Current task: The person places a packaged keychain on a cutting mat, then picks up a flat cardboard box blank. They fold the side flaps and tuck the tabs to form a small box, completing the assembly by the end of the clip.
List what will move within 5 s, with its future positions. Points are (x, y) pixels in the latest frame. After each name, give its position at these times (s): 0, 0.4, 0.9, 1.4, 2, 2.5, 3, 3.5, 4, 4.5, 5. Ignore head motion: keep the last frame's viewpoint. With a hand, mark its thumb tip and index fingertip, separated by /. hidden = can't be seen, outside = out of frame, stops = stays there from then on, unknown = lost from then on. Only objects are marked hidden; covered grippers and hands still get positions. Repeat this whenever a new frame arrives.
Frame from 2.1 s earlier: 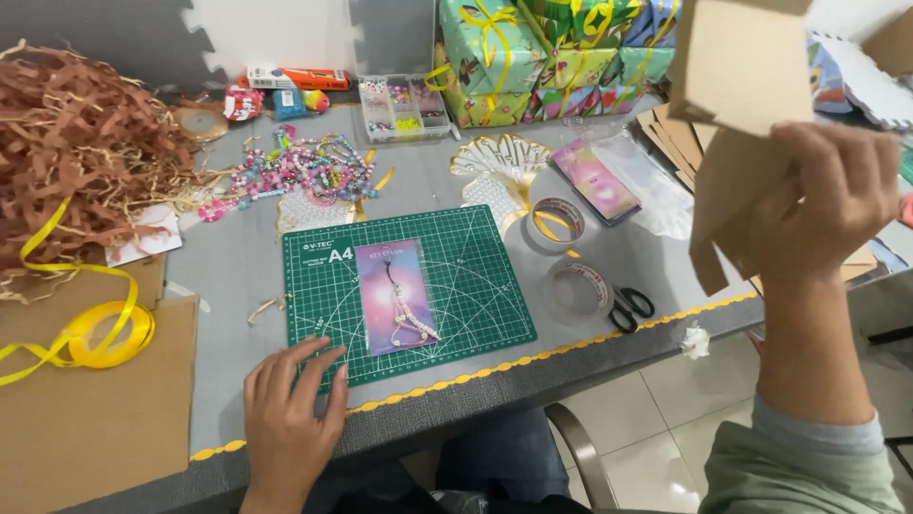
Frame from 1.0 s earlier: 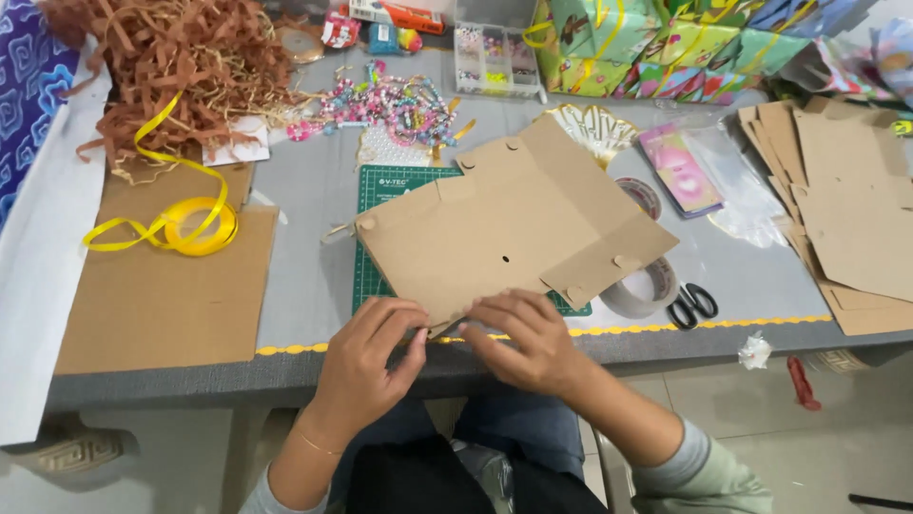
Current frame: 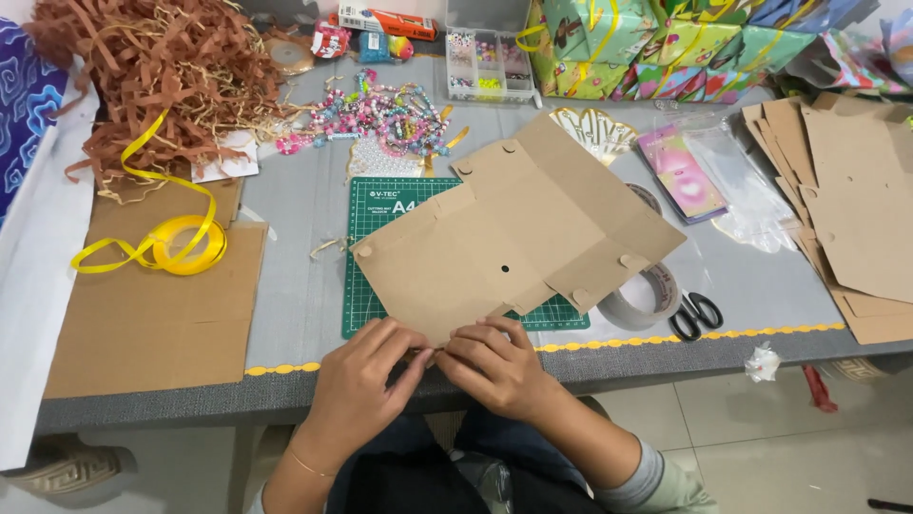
brown cardboard box blank: (514, 231) (517, 228) (515, 226) (502, 235) (515, 237) (502, 231) (500, 226) (506, 228) (470, 210) (438, 212) (441, 206)
left hand: (430, 351)/(421, 353) (424, 358)/(419, 353) (417, 344)/(411, 340) (347, 258)/(336, 242) (349, 250)/(347, 248) (340, 241)/(340, 236) (342, 226)/(348, 210) (346, 220)/(358, 218) (322, 220)/(310, 180) (378, 223)/(408, 167) (494, 320)/(510, 298)
right hand: (441, 351)/(440, 356) (444, 353)/(441, 357) (449, 354)/(444, 361) (457, 337)/(457, 330) (373, 229)/(365, 229) (361, 212)/(363, 217) (371, 197)/(369, 200) (363, 198)/(368, 197) (380, 130)/(377, 126) (610, 237)/(556, 214) (574, 301)/(554, 283)

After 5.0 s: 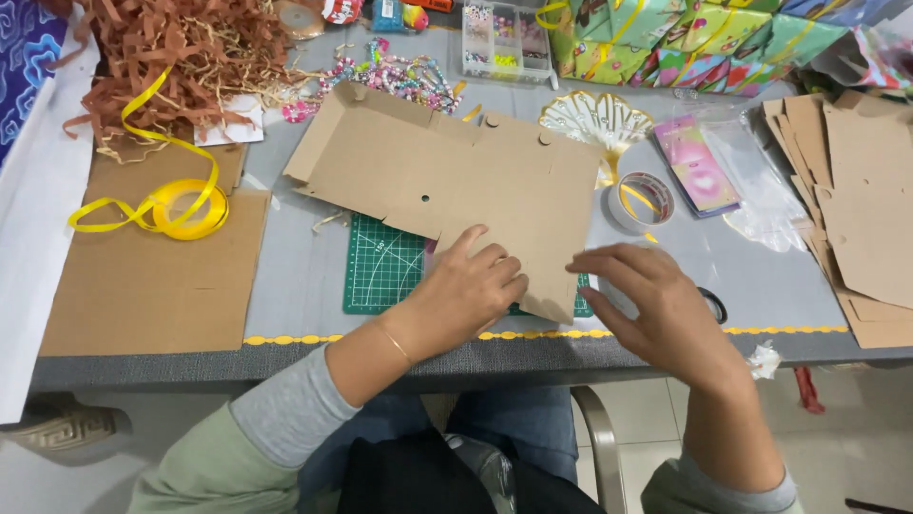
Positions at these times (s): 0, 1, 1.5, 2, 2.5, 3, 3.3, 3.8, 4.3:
brown cardboard box blank: (454, 186) (418, 204) (437, 252) (420, 256) (455, 264) (454, 247) (457, 238) (461, 229) (462, 242)
packaged keychain on pink-purple card: (431, 250) (527, 223) (576, 208) (605, 223) stops
left hand: (501, 306)/(519, 284) (397, 247)/(427, 250) (412, 326)/(429, 343) (345, 336)/(382, 344) (373, 320)/(375, 343) (338, 374)/(361, 323) (371, 313)/(355, 274) (438, 347)/(446, 295) (438, 387)/(441, 296)
right hand: (586, 290)/(568, 271) (435, 303)/(439, 267) (551, 286)/(548, 251) (598, 289)/(583, 243) (601, 351)/(579, 345) (563, 317)/(569, 304) (548, 303)/(563, 283) (489, 336)/(487, 292) (486, 377)/(486, 309)

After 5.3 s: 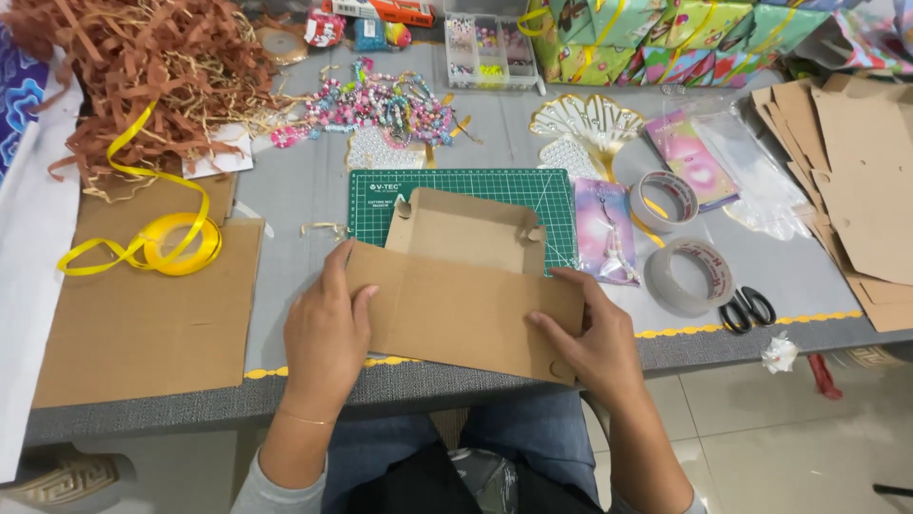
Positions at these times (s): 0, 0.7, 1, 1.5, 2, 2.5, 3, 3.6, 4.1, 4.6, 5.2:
brown cardboard box blank: (464, 293) (443, 304) (438, 306) (436, 293) (434, 297) (437, 295) (433, 293) (420, 310) (409, 338) (405, 340) (428, 337)
left hand: (367, 290)/(345, 249) (453, 337)/(432, 278) (436, 331)/(430, 277) (455, 248)/(444, 203) (462, 248)/(466, 217) (465, 246)/(464, 213) (427, 329)/(448, 256) (353, 323)/(373, 339) (321, 379)/(355, 386) (332, 391)/(380, 378) (411, 374)/(448, 339)
right hand: (535, 321)/(559, 272) (526, 262)/(553, 238) (541, 284)/(531, 254) (545, 285)/(516, 272) (534, 299)/(511, 281) (510, 259)/(493, 243) (516, 278)/(522, 280) (496, 256)/(510, 246) (505, 256)/(509, 254) (507, 245)/(516, 243) (472, 305)/(469, 305)

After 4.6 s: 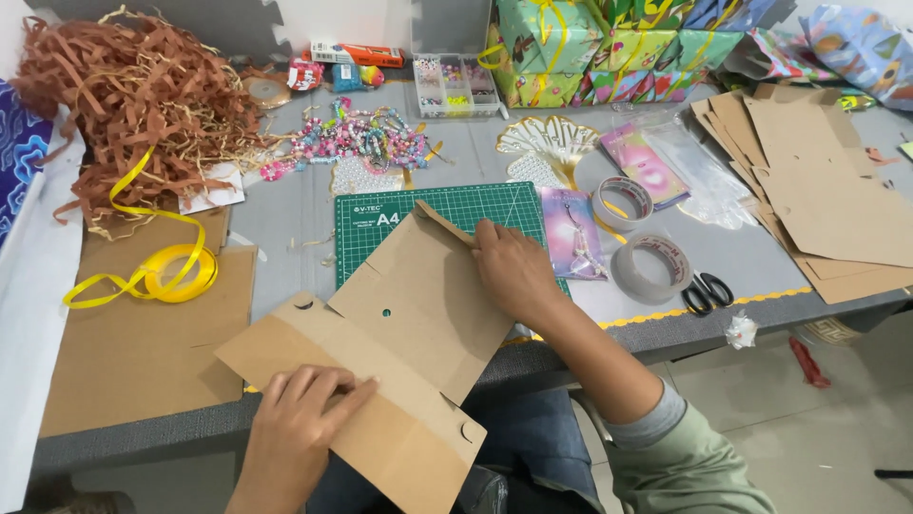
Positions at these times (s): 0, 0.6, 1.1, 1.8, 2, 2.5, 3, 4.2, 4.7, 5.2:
brown cardboard box blank: (392, 346) (413, 338) (415, 331) (399, 240) (368, 260) (346, 266) (372, 249) (344, 234) (348, 233) (352, 235)
left hand: (325, 397)/(370, 381) (399, 376)/(431, 338) (422, 397)/(418, 348) (374, 341)/(413, 313) (443, 338)/(473, 308) (365, 401)/(354, 338) (428, 355)/(431, 321) (463, 259)/(454, 270) (469, 272)/(458, 284) (472, 278)/(461, 284)
right hand: (482, 253)/(490, 250) (451, 305)/(447, 304) (426, 346)/(404, 301) (413, 126)/(393, 116) (343, 131)/(301, 151) (444, 374)/(396, 315) (486, 318)/(471, 312) (476, 250)/(464, 244) (467, 248)/(461, 253) (476, 255)/(467, 254)

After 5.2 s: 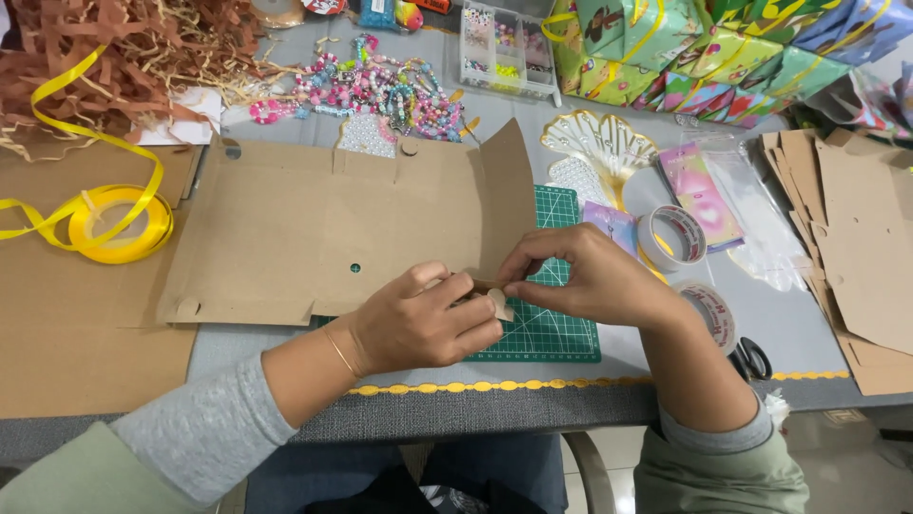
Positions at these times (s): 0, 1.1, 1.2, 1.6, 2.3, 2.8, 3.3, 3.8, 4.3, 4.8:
brown cardboard box blank: (359, 231) (362, 230) (363, 229) (366, 229) (369, 218) (385, 218) (395, 212) (415, 233) (438, 274) (377, 282)
left hand: (500, 314)/(485, 318) (494, 289)/(480, 308) (492, 290)/(481, 308) (493, 293)/(481, 314) (496, 288)/(485, 308) (514, 320)/(498, 320) (487, 304)/(511, 299) (502, 392)/(479, 399) (280, 288)/(297, 306) (375, 492)/(369, 424)
right hand: (512, 289)/(501, 285) (507, 294)/(508, 290) (502, 296)/(503, 291) (497, 296)/(498, 293) (510, 279)/(490, 287) (512, 297)/(500, 295) (499, 286)/(488, 289) (590, 243)/(569, 252) (508, 413)/(505, 392) (442, 407)/(425, 362)

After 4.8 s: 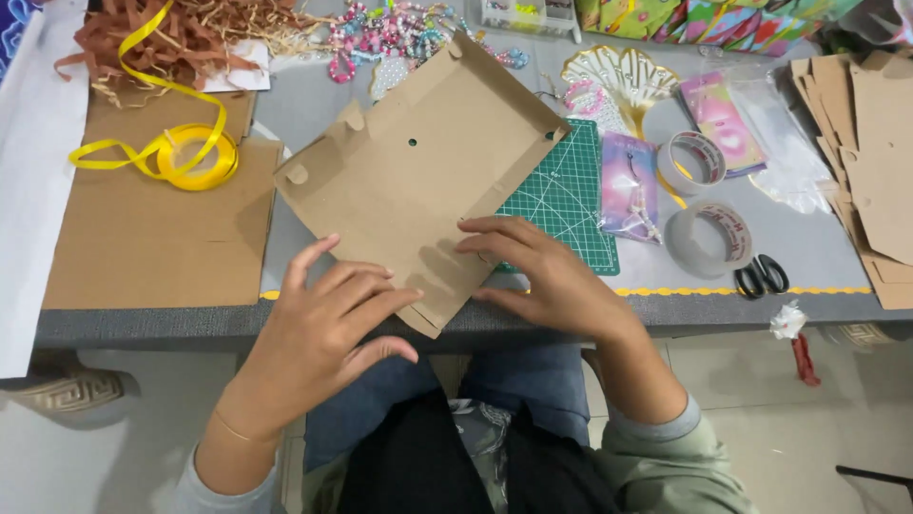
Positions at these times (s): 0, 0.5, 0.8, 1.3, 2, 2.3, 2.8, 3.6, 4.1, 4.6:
brown cardboard box blank: (417, 183) (407, 169) (404, 172) (408, 173) (406, 168) (406, 166) stops
left hand: (424, 350)/(417, 295) (375, 282)/(363, 286) (395, 251)/(388, 246) (354, 263)/(357, 261) (375, 254)/(369, 271) (374, 254)/(370, 268) (373, 249)/(371, 264) (374, 243)/(366, 256) (376, 243)/(370, 257) (367, 243)/(363, 258)
right hand: (477, 293)/(460, 251) (469, 273)/(447, 268) (432, 285)/(421, 280) (395, 285)/(388, 291) (375, 277)/(383, 288) (376, 275)/(381, 287) (373, 272)/(376, 289) (374, 269)/(379, 283) stops

